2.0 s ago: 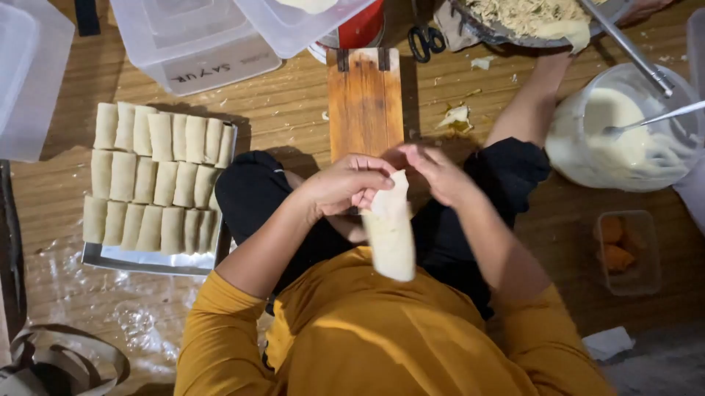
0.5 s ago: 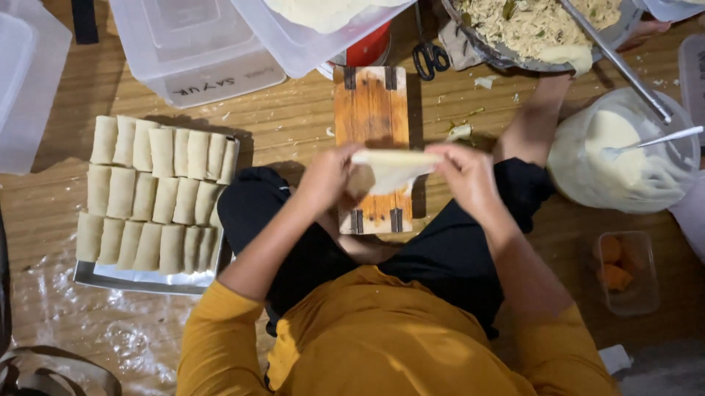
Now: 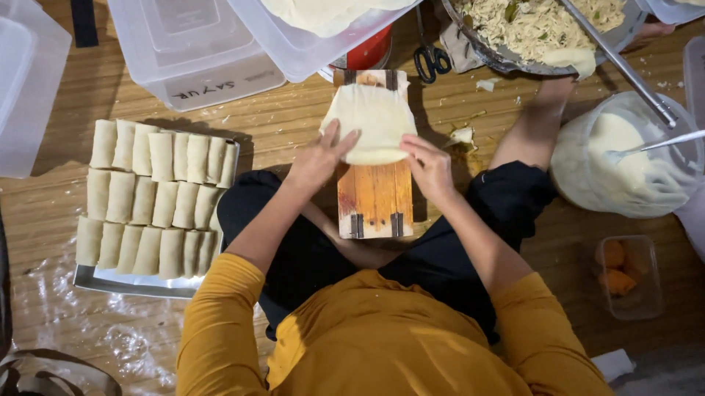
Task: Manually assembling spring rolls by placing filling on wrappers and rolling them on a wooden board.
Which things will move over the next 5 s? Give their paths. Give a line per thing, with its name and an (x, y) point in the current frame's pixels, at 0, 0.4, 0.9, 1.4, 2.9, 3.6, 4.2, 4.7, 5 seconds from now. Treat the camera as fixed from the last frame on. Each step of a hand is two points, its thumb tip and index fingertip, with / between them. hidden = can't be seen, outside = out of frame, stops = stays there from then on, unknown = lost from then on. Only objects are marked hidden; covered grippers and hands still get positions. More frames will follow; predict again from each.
thin round spring roll wrapper: (369, 123) (368, 142) (364, 131) stops
pinch of shredded filling: hidden hidden hidden outside (451, 45) (358, 151) stops
left hand: (335, 146)/(357, 131) (349, 180)/(354, 151) (320, 130)/(326, 126) (314, 113)/(323, 125) (313, 126)/(321, 141) (348, 160)/(345, 159) (348, 164)/(345, 163) (357, 161)/(357, 159) (356, 168)/(350, 165)
right hand: (407, 154)/(400, 145) (405, 176)/(397, 165) (515, 24)/(512, 21) (512, 0)/(513, 9) (458, 49)/(458, 31) (372, 151)/(371, 155) (373, 164)/(368, 161) (380, 160)/(376, 158) (375, 164)/(376, 163)

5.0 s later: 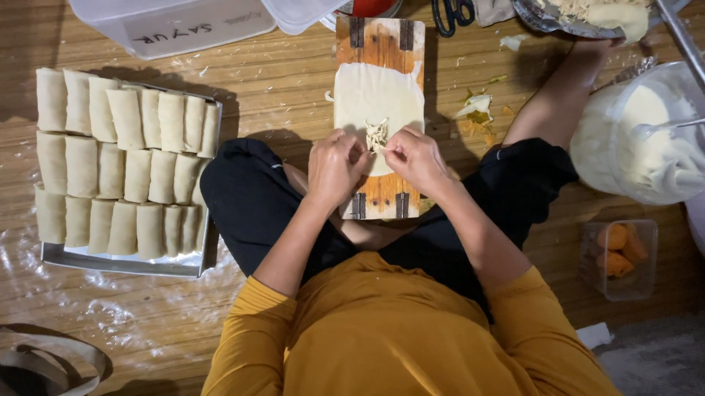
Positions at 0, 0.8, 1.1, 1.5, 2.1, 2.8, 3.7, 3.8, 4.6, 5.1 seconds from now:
pinch of shredded filling: (376, 135) (376, 140) (378, 146) (379, 145) (381, 148) (380, 146) (412, 130) stops
metal spoon: (670, 125) (670, 125) (670, 125) (670, 125) (670, 125) (670, 125) outside outside outside (650, 127)
left hand: (368, 156)/(362, 153) (367, 149)/(369, 145) (367, 147)/(365, 145) (364, 144)/(364, 134) (366, 159)/(360, 145) (368, 162)/(372, 132) (362, 132)/(360, 128) (359, 130)/(362, 120) (361, 124)/(361, 114) (353, 131)/(353, 121)
right hand: (389, 150)/(390, 150) (384, 148)/(379, 134) (392, 147)/(388, 146) (399, 145)/(396, 149) (386, 160)/(381, 140) (387, 161)/(392, 138) (671, 123)/(669, 124) (679, 116)/(682, 115) (689, 133)/(692, 134) (619, 133)/(615, 131)

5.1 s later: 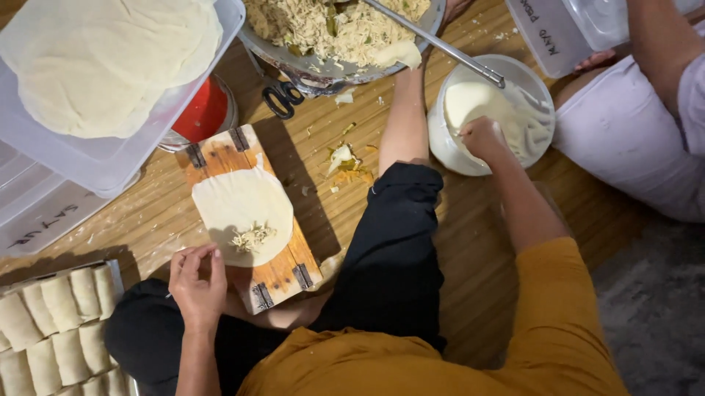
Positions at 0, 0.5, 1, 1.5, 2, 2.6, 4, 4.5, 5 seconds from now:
metal spoon: (471, 130) (465, 131) (474, 118) (465, 133) (478, 123) (459, 128) (432, 130) (212, 262) (209, 261)
left hand: (217, 255)/(213, 247) (214, 255)/(210, 248) (205, 260)/(200, 254) (204, 258)/(201, 252) (208, 257)/(203, 252) (207, 253)/(205, 250) (214, 256)/(212, 253) stops
right hand: (466, 138)/(464, 137) (470, 140)/(468, 140) (471, 127)/(466, 126) (471, 141)/(466, 136) (476, 133)/(474, 135) (470, 137)/(466, 132) (464, 136)/(462, 129) (301, 227)/(295, 222) (300, 229)/(296, 224)

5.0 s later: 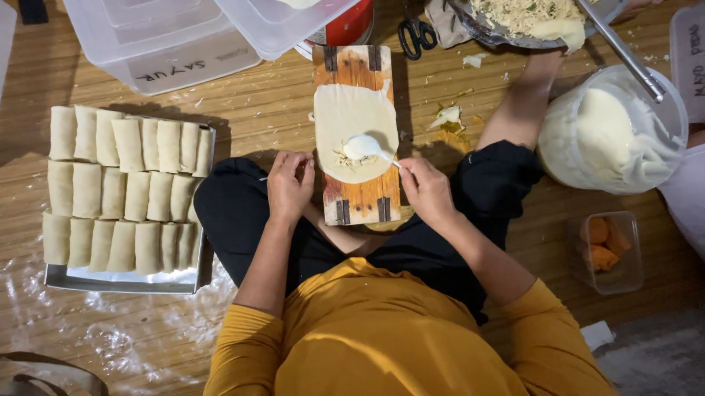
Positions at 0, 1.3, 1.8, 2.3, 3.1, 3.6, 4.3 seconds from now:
metal spoon: (381, 155) (599, 168) (613, 162) stops
left hand: (310, 162)/(311, 158) (359, 190)/(354, 190) (359, 187)/(359, 188) (349, 172)/(347, 162) (337, 157)/(336, 157) (377, 169)/(384, 158) (375, 170)/(376, 171)
right hand: (402, 170)/(400, 164) (605, 183)/(612, 182) (451, 160)/(448, 149) (378, 165)/(377, 162) (379, 152)/(384, 149) (385, 146)/(387, 143) (379, 210)/(396, 186)

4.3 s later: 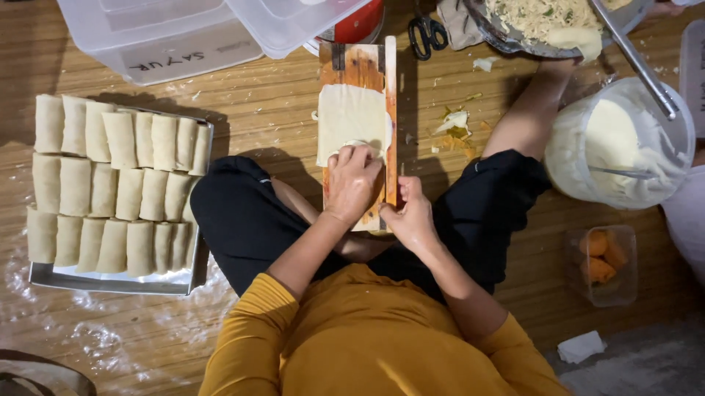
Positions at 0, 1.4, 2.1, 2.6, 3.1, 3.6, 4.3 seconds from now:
thin round spring roll wrapper: (354, 123) (343, 119) (337, 113) (347, 117) (347, 116) (349, 118) (353, 125)
left hand: (376, 167)/(378, 169) (325, 158)/(322, 160) (340, 152)/(335, 146) (351, 155)/(347, 148) (352, 157)/(348, 147) (363, 158)/(352, 138) (353, 157)/(342, 138)
right hand: (378, 208)/(396, 184) (337, 159)/(338, 158) (326, 125)/(333, 107) (341, 113)/(346, 90) (341, 115)/(345, 91) (347, 108)/(354, 86) (367, 112)/(367, 110)

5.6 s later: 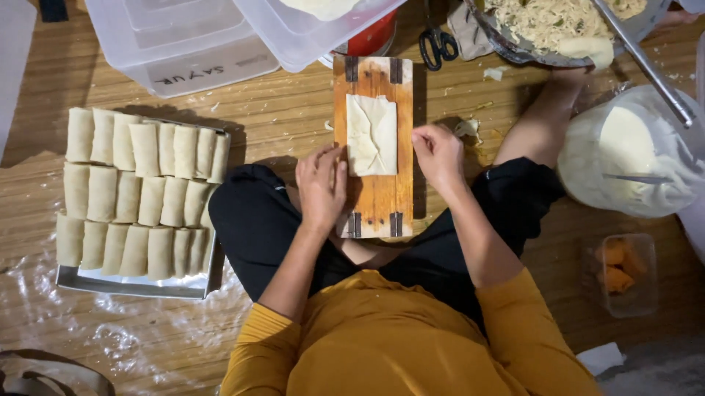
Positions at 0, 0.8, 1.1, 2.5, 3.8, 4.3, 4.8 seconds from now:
thin round spring roll wrapper: (371, 135) (377, 138) (376, 139) (377, 134) (378, 123) (380, 119) (381, 109)
left hand: (346, 167)/(343, 152) (362, 172)/(365, 166) (361, 175)/(362, 168) (362, 162)/(364, 152) (365, 132)/(358, 130) (372, 141)/(372, 120) (364, 104)/(356, 97)
right hand: (413, 139)/(412, 136) (404, 171)/(401, 166) (404, 173)/(400, 168) (400, 157)/(395, 153) (398, 136)/(401, 132) (392, 136)/(392, 122) (397, 109)/(398, 103)

